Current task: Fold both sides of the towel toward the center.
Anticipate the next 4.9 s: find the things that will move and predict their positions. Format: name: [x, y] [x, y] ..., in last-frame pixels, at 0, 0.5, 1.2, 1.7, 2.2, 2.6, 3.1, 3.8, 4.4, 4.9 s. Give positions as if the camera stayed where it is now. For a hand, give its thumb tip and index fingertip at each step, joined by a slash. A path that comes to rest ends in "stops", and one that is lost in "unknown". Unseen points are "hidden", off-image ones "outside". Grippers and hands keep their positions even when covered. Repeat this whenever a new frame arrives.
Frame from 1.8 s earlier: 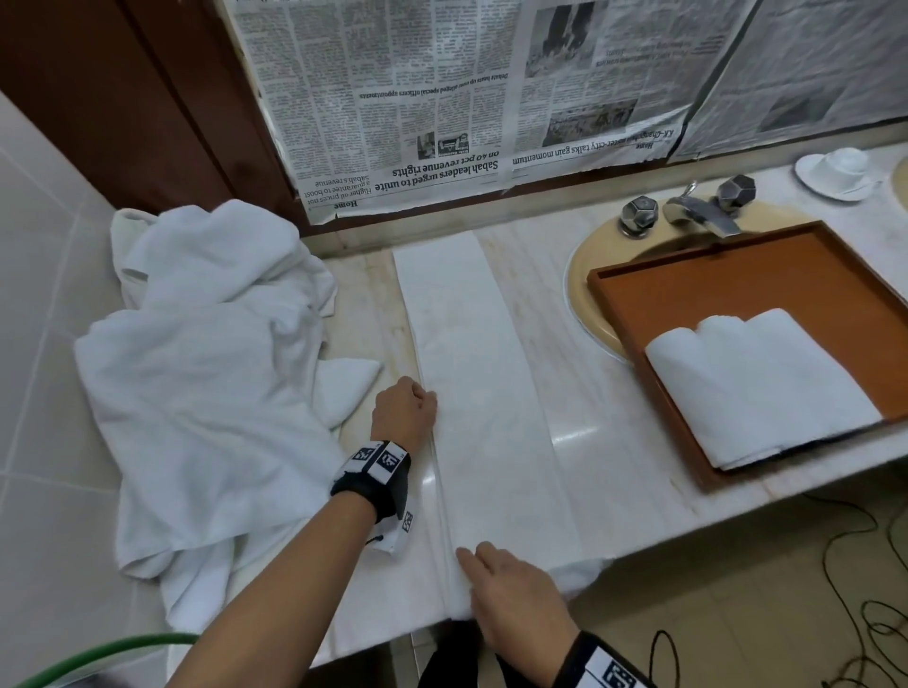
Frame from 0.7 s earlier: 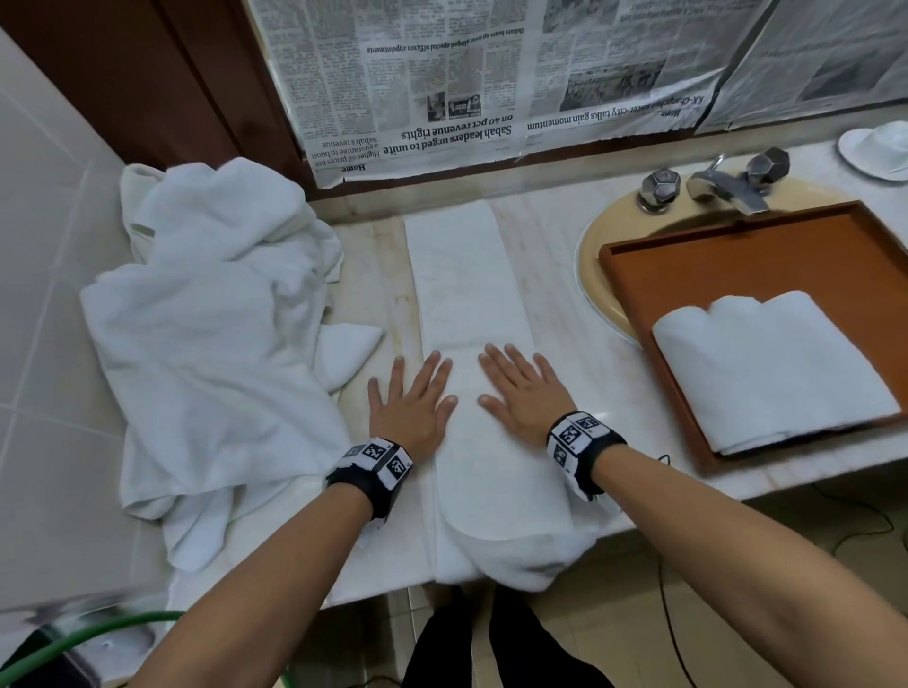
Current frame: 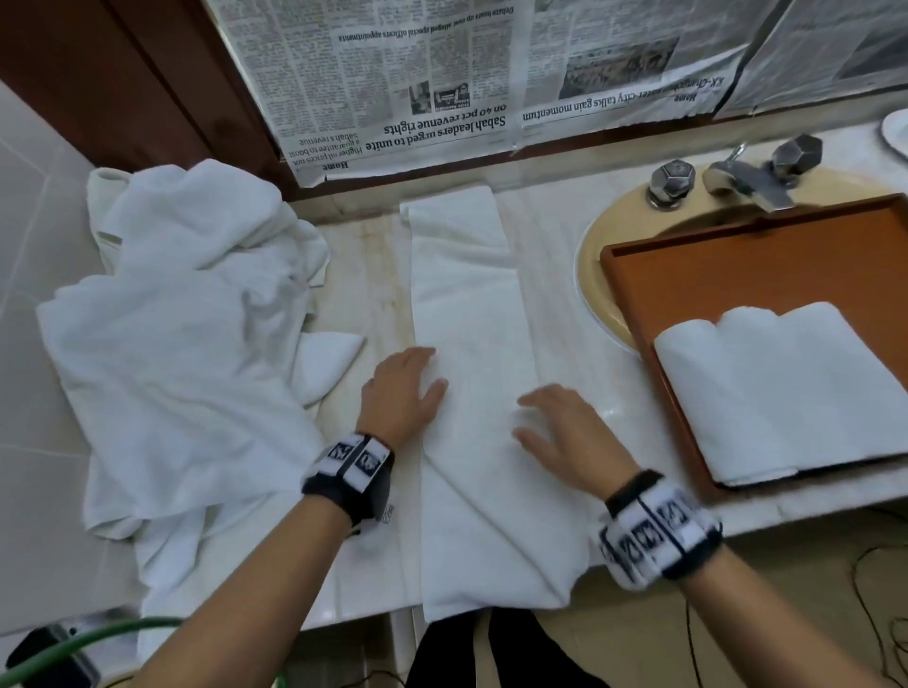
white hand towel: [480, 397] [478, 401] [475, 429] [473, 439] [477, 405] [476, 377] [484, 386] [487, 390] [492, 400] [491, 406]
left hand: [447, 379]/[432, 348] [443, 451]/[440, 428] [432, 494]/[430, 437] [427, 511]/[425, 465] [438, 463]/[434, 418] [451, 422]/[437, 378] [457, 469]/[445, 420] [464, 477]/[448, 428] [466, 494]/[458, 435] [486, 536]/[459, 436]
right hand: [516, 431]/[520, 404] [522, 501]/[525, 496] [452, 643]/[454, 622] [430, 662]/[426, 631] [484, 472]/[488, 423] [538, 452]/[531, 429] [544, 551]/[553, 538] [555, 543]/[578, 540] [579, 561]/[609, 569] [591, 561]/[595, 553]

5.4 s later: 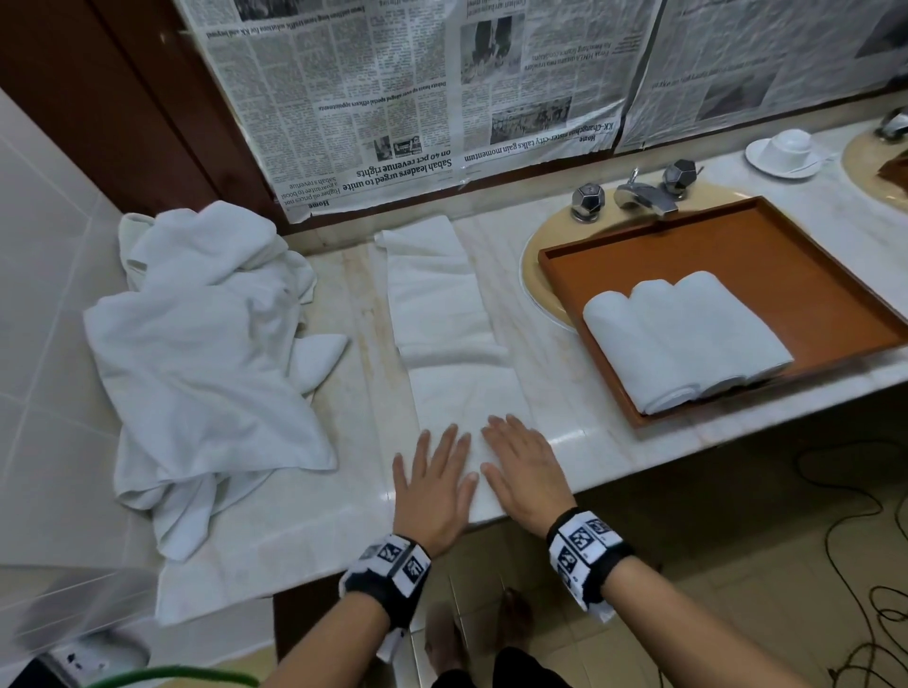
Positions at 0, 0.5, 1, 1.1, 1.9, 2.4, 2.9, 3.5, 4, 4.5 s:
white hand towel: [454, 369] [456, 363] [458, 366] [456, 361] [439, 332] [443, 337] stops
left hand: [471, 472]/[464, 433] [467, 461]/[460, 426] [459, 394]/[446, 366] [456, 384]/[447, 358] [455, 444]/[449, 412] [469, 455]/[464, 437] [441, 427]/[440, 427] [467, 446]/[451, 432] [424, 416]/[427, 409] [462, 441]/[448, 429]
right hand: [486, 466]/[486, 434] [480, 446]/[481, 428] [475, 388]/[474, 368] [464, 380]/[467, 366] [494, 456]/[490, 439] [508, 423]/[497, 415] [511, 410]/[510, 409] [525, 457]/[521, 445] [503, 397]/[502, 394] [514, 429]/[517, 431]

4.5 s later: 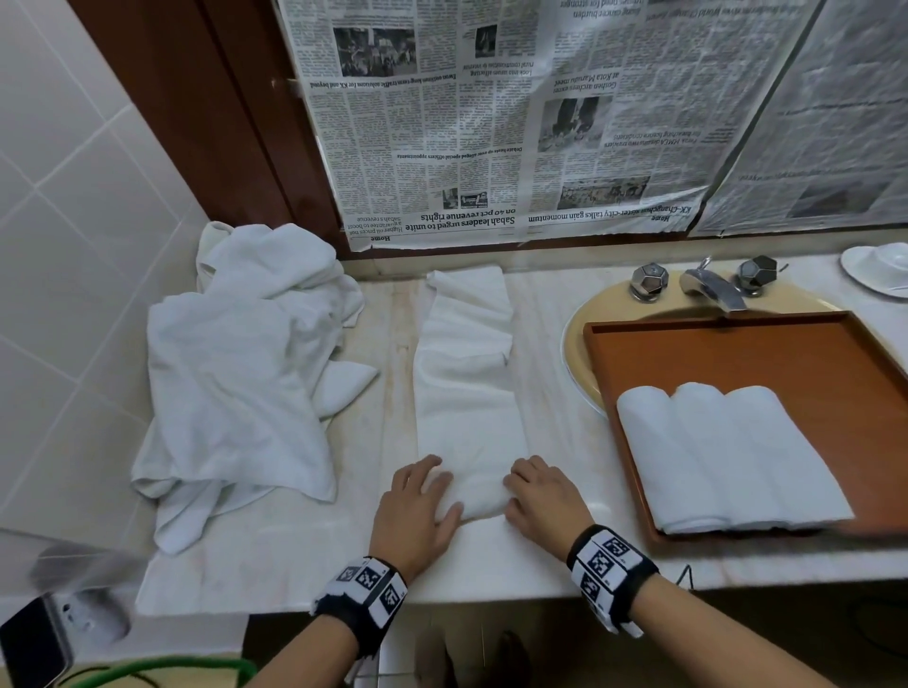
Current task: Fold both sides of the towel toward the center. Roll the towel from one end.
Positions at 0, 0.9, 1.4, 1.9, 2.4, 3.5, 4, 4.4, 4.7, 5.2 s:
white hand towel: [467, 397] [476, 405] [475, 400] [477, 399] [476, 394] [483, 412] [481, 421] stops
left hand: [459, 509]/[450, 490] [454, 493]/[447, 495] [460, 500]/[457, 480] [473, 508]/[467, 486] [465, 481]/[451, 466] [471, 496]/[459, 468] [477, 504]/[472, 489] [488, 529]/[479, 482] [481, 509]/[473, 472] [474, 496]/[463, 467]
right hand: [517, 510]/[520, 511] [508, 544]/[517, 518] [515, 492]/[515, 477] [507, 503]/[506, 480] [506, 501]/[502, 489] [497, 517]/[502, 492] [499, 513]/[507, 496] [500, 471]/[511, 483] [494, 523]/[505, 495] [496, 496]/[508, 474]

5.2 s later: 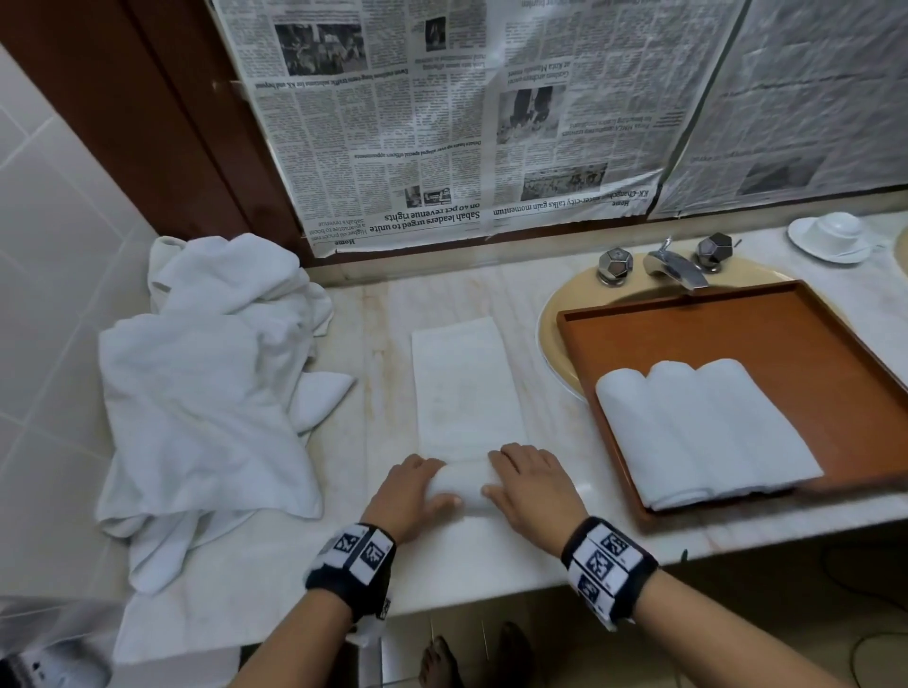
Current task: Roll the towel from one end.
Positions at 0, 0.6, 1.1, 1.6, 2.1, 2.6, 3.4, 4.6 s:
white hand towel: [467, 426] [466, 434] [469, 447] [470, 452] [472, 464] [468, 474] [469, 467] [470, 498]
left hand: [464, 496]/[451, 468] [467, 491]/[459, 464] [477, 504]/[466, 462] [472, 497]/[458, 456] [464, 478]/[460, 452] [469, 493]/[458, 463] [467, 472]/[457, 442] [471, 486]/[454, 457]
right hand: [487, 493]/[497, 470] [490, 506]/[497, 465] [496, 499]/[495, 462] [474, 492]/[490, 470] [484, 512]/[491, 464] [492, 523]/[494, 468] [472, 492]/[483, 447] [478, 529]/[497, 488]

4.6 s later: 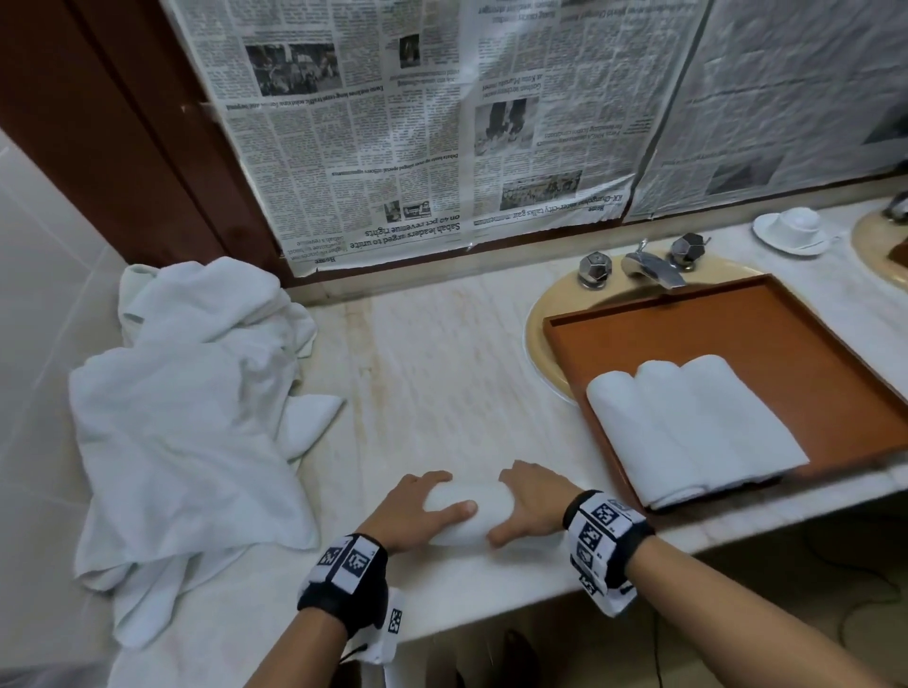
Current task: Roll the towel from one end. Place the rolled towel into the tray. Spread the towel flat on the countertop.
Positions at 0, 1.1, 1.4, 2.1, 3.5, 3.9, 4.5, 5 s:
white hand towel: [470, 511] [801, 386] [778, 402] [762, 406] [783, 398] stops
white hand towel with label: [182, 451] [182, 451] [182, 451] [182, 451] [182, 451] [182, 451] [194, 444] [274, 441]
left hand: [473, 501]/[453, 472] [753, 348]/[727, 326] [756, 406]/[737, 360] [745, 412]/[732, 360] [565, 405]/[533, 367] [283, 478]/[250, 441] [201, 469]/[184, 431] [382, 427]/[368, 384]
right hand: [484, 544]/[498, 500] [835, 396]/[838, 369] [804, 404]/[801, 391] [794, 403]/[798, 379] [634, 418]/[636, 364] [349, 477]/[363, 416] [279, 452]/[286, 460] [407, 356]/[418, 367]

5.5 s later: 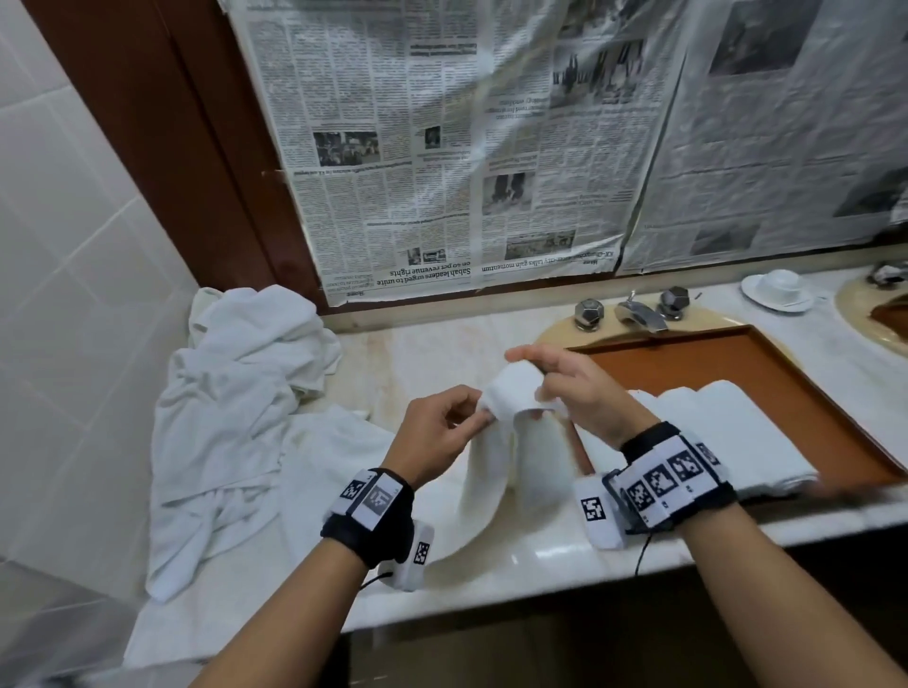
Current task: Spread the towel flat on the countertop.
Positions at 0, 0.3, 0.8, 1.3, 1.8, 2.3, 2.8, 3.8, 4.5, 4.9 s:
white hand towel with label: [447, 482] [440, 511] [415, 516] [405, 518] [387, 492] [390, 502] [437, 570] [459, 579] [435, 515] [423, 472]
left hand: [493, 413]/[492, 412] [440, 445]/[447, 455] [419, 448]/[416, 415] [404, 437]/[407, 438] [299, 406]/[305, 412] [344, 510]/[344, 518] [391, 515]/[389, 526] [339, 468]/[340, 481] [271, 364]/[271, 376] [286, 333]/[283, 344]
right hand: [540, 394]/[509, 363] [509, 450]/[477, 404] [439, 441]/[436, 426] [416, 461]/[420, 447] [504, 448]/[502, 455] [454, 476]/[452, 470] [502, 516]/[494, 522] [565, 468]/[557, 477] [555, 340]/[558, 353] [520, 308]/[545, 325]

